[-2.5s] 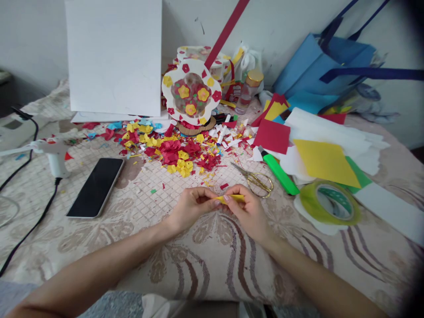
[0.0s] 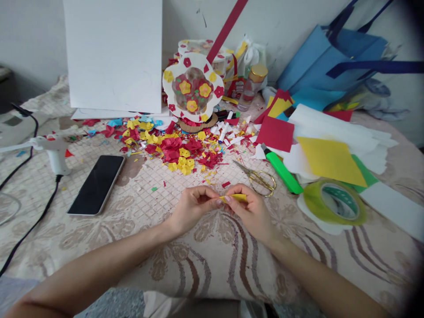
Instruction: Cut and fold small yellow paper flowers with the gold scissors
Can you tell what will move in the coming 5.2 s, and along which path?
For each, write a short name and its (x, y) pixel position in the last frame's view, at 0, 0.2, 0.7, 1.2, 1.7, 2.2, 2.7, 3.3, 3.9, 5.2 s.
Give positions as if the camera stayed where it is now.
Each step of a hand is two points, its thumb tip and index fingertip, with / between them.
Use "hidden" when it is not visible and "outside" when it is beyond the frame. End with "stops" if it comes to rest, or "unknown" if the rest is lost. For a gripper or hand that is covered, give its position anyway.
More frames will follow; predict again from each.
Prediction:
small folded yellow paper: (231, 199) (231, 196) (229, 193) (228, 192) (227, 194) (225, 191) (219, 181) (212, 175) (214, 180) (213, 179)
gold scissors: (256, 178) (256, 178) (256, 178) (256, 178) (256, 178) (254, 175) (263, 169) (231, 208) (229, 207) (228, 206)
left hand: (225, 203)/(221, 204) (222, 195)/(223, 202) (219, 195)/(217, 199) (220, 192)/(217, 197) (223, 198)/(219, 203) (220, 193)/(215, 198) (214, 184)/(210, 190) (210, 178)/(204, 184) (212, 183)/(209, 188) (211, 182)/(208, 187)
right hand: (226, 197)/(227, 201) (228, 195)/(230, 199) (222, 200)/(223, 200) (224, 198)/(224, 200) (223, 200)/(222, 200) (259, 181)/(264, 180) (252, 185)/(250, 177) (225, 223)/(232, 222) (222, 222)/(229, 223) (223, 216)/(229, 221)

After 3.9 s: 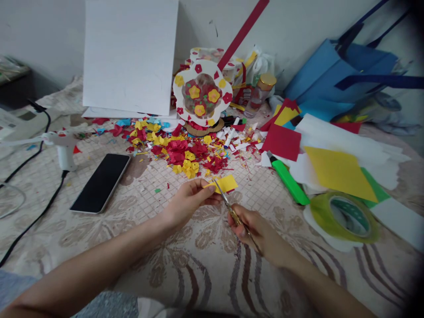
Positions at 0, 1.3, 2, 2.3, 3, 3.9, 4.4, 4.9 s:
small folded yellow paper: (220, 185) (219, 184) (216, 189) (222, 202) (228, 210) stops
gold scissors: (235, 215) (234, 213) (241, 201) (259, 184) (260, 187) stops
left hand: (218, 188)/(214, 193) (217, 187)/(213, 192) (220, 190)/(213, 195) (227, 202)/(223, 209) (229, 209)/(226, 215) (229, 211)/(225, 211) (219, 211)/(223, 206) (220, 211)/(227, 206)
right hand: (227, 229)/(233, 231) (228, 223)/(233, 229) (237, 208)/(239, 213) (262, 189)/(266, 189) (234, 209)/(233, 212) (230, 210)/(232, 216) (234, 212)/(230, 208) (239, 211)/(231, 207)

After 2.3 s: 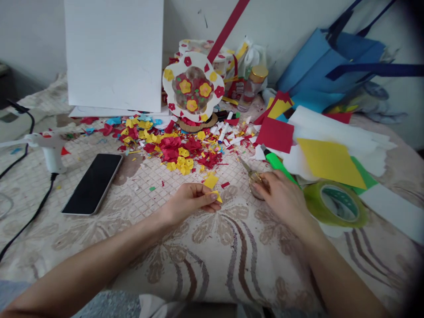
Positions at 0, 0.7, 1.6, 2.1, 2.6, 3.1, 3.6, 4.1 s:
small folded yellow paper: (217, 196) (223, 204) (221, 204) (221, 204) (223, 202) (221, 204) (222, 201) (221, 199)
left hand: (221, 196)/(218, 203) (224, 203)/(221, 209) (223, 205)/(220, 205) (214, 206)/(218, 200) (215, 205)/(222, 201) (219, 207)/(219, 203) (225, 205)/(219, 201) (227, 205)/(219, 199)
right hand: (257, 182)/(260, 182) (229, 202)/(227, 206) (225, 204)/(227, 210) (229, 205)/(225, 202) (234, 204)/(225, 201) (230, 205)/(226, 205) (226, 202)/(230, 202) (226, 202)/(229, 200)

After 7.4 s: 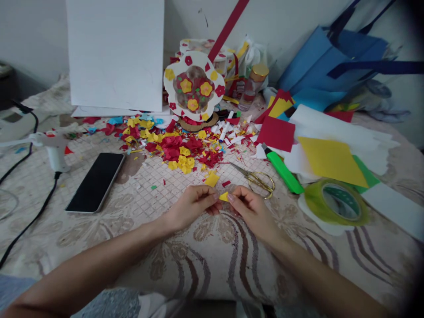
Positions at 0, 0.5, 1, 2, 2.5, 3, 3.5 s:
white hot glue gun: (53, 148) (53, 148) (53, 148) (53, 148) (35, 146) stops
left hand: (221, 196)/(221, 206) (172, 187)/(176, 177) (113, 177)/(92, 159) (61, 169)/(38, 165) (55, 154)/(48, 156) unknown

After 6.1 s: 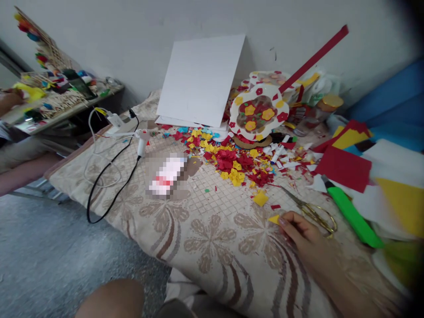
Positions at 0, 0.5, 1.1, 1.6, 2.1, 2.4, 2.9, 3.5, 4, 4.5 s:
small folded yellow paper: (274, 219) (273, 220) (275, 219) (277, 212) (280, 210) (273, 211) (276, 211) (274, 214) stops
right hand: (279, 220)/(284, 233) (280, 221)/(284, 232) (282, 220)/(286, 231) (283, 213)/(286, 223) (278, 212)/(281, 223) (279, 212)/(280, 223) (282, 212)/(279, 221) (279, 219)/(278, 217) stops

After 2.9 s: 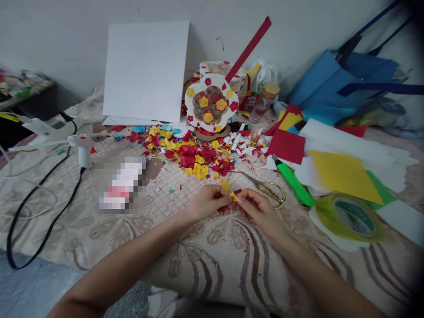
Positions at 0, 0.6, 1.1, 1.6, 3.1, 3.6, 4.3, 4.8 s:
left hand: (238, 199)/(231, 205) (238, 206)/(234, 210) (238, 203)/(235, 208) (238, 200)/(234, 208) (233, 199)/(231, 206) (232, 205)/(229, 207) (236, 201)/(232, 205) (237, 203)/(233, 205)
right hand: (239, 197)/(238, 206) (238, 203)/(237, 202) (240, 204)/(235, 203) (240, 202)/(235, 202) (238, 200)/(237, 197) (237, 201)/(237, 196) (239, 203)/(234, 200) (240, 200)/(237, 198)

